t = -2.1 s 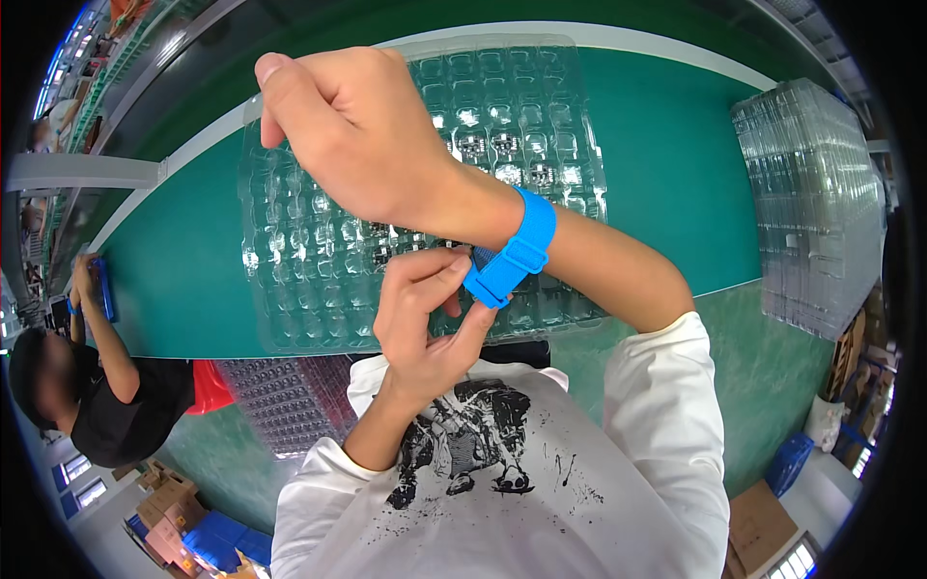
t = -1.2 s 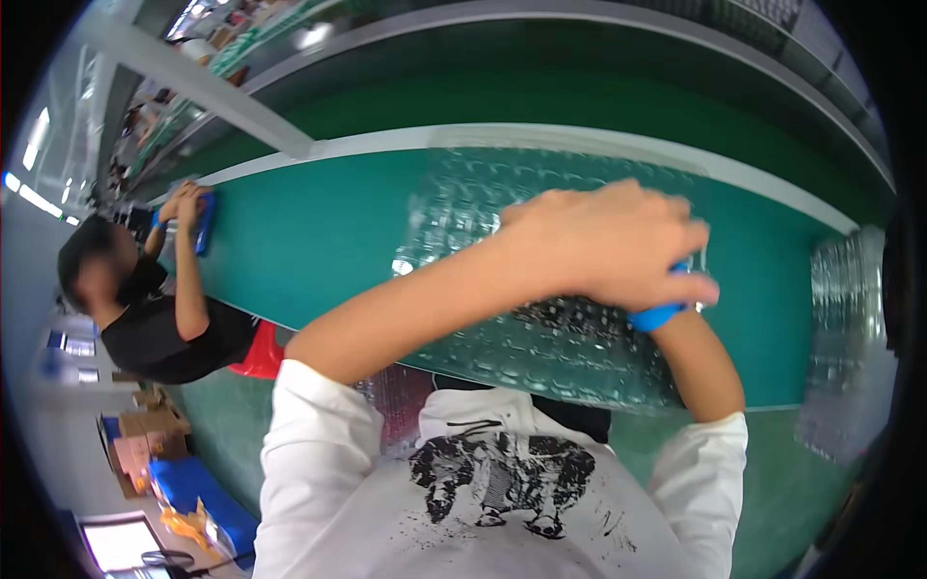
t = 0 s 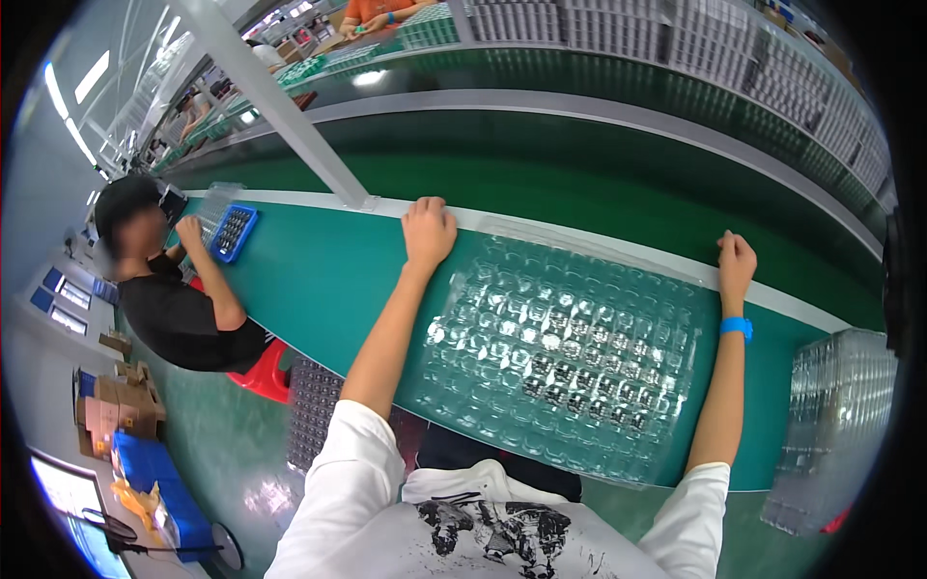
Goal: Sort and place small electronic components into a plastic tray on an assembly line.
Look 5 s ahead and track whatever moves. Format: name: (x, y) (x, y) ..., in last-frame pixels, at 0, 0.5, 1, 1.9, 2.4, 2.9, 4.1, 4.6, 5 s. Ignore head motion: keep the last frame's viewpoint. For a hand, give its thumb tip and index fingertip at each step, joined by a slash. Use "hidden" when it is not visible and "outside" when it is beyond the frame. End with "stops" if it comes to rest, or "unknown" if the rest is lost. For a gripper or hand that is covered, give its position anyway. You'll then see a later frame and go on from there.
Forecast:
left hand: (445, 213)/(441, 204) (446, 209)/(444, 202) (466, 187)/(472, 184) (471, 187)/(478, 187) (469, 189)/(476, 189) (471, 188)/(479, 188) (465, 185)/(473, 185) (470, 186)/(478, 187) (473, 185)/(480, 186)
right hand: (728, 231)/(721, 245) (728, 254)/(721, 272) (725, 258)/(719, 278) (732, 264)/(724, 279) (726, 261)/(720, 277) (728, 262)/(721, 279) (734, 250)/(724, 264) stops

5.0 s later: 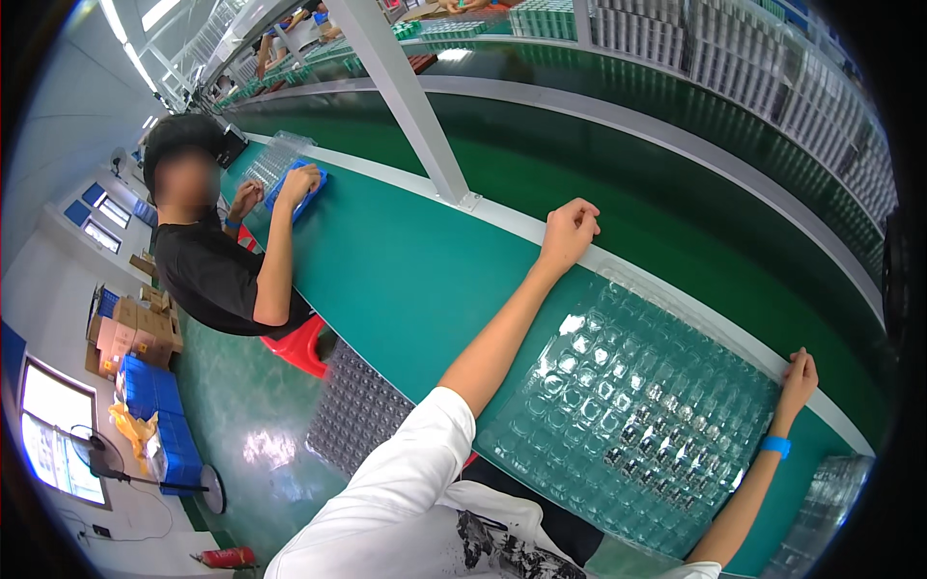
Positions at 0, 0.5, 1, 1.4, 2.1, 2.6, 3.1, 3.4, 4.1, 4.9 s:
left hand: (588, 211)/(595, 214) (590, 210)/(595, 212) (611, 221)/(617, 218) (565, 199)/(573, 199) (550, 195)/(558, 194) (552, 193)/(559, 191) (580, 219)/(586, 197) (578, 222)/(578, 201) (588, 228)/(587, 204) (585, 226)/(580, 200)
right hand: (804, 348)/(791, 360) (804, 347)/(792, 358) (813, 365)/(808, 363) (797, 342)/(785, 351) stops

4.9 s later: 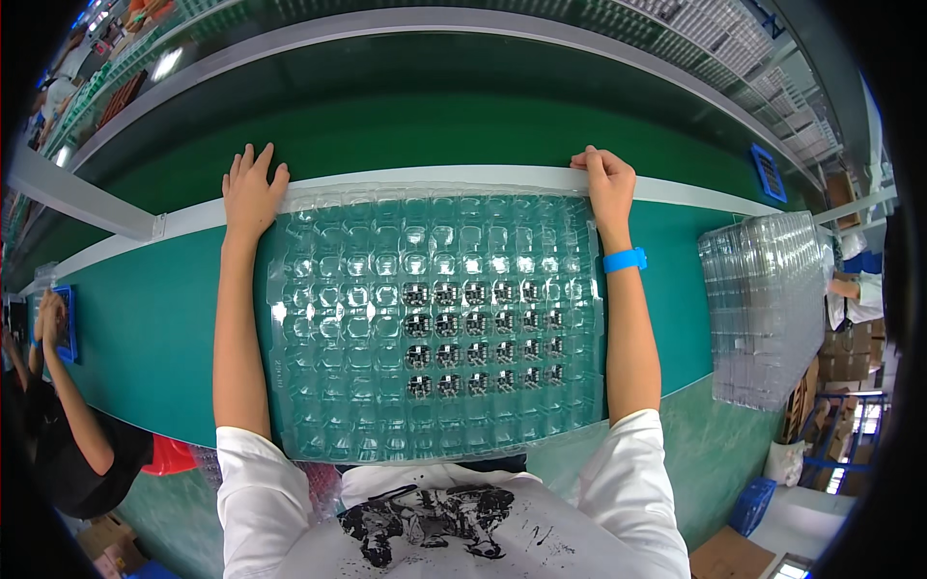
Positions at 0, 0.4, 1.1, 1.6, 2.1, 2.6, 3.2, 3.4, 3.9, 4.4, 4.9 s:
right hand: (589, 150)/(577, 160) (587, 147)/(576, 157) (583, 147)/(572, 160) (576, 147)/(568, 162) (573, 149)/(567, 159) (611, 152)/(601, 165) (584, 151)/(574, 164) (579, 150)/(570, 164) (584, 153)/(571, 161) (595, 151)/(585, 166) (596, 150)/(586, 166)

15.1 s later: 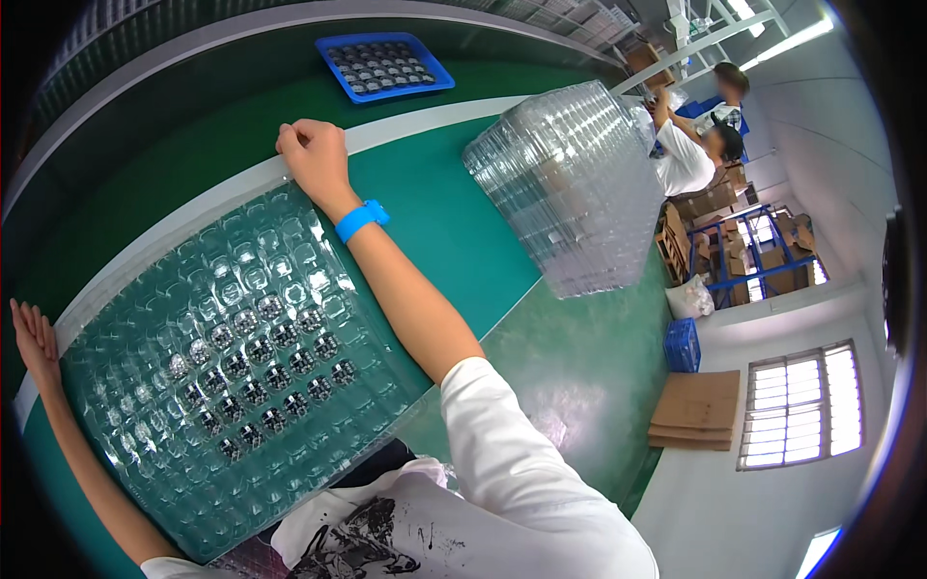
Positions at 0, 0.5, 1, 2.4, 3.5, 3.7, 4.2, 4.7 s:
blue plastic tray of round components: (384, 68) (384, 68) (384, 68) (384, 68) (283, 75) (273, 84) (192, 291) hidden
right hand: (284, 129)/(287, 145) (286, 131)/(288, 146) (264, 135)/(262, 146) (364, 103)/(351, 105) (347, 71)/(350, 84) (347, 78)/(347, 87) (377, 217)/(375, 213) (238, 353)/(231, 349)

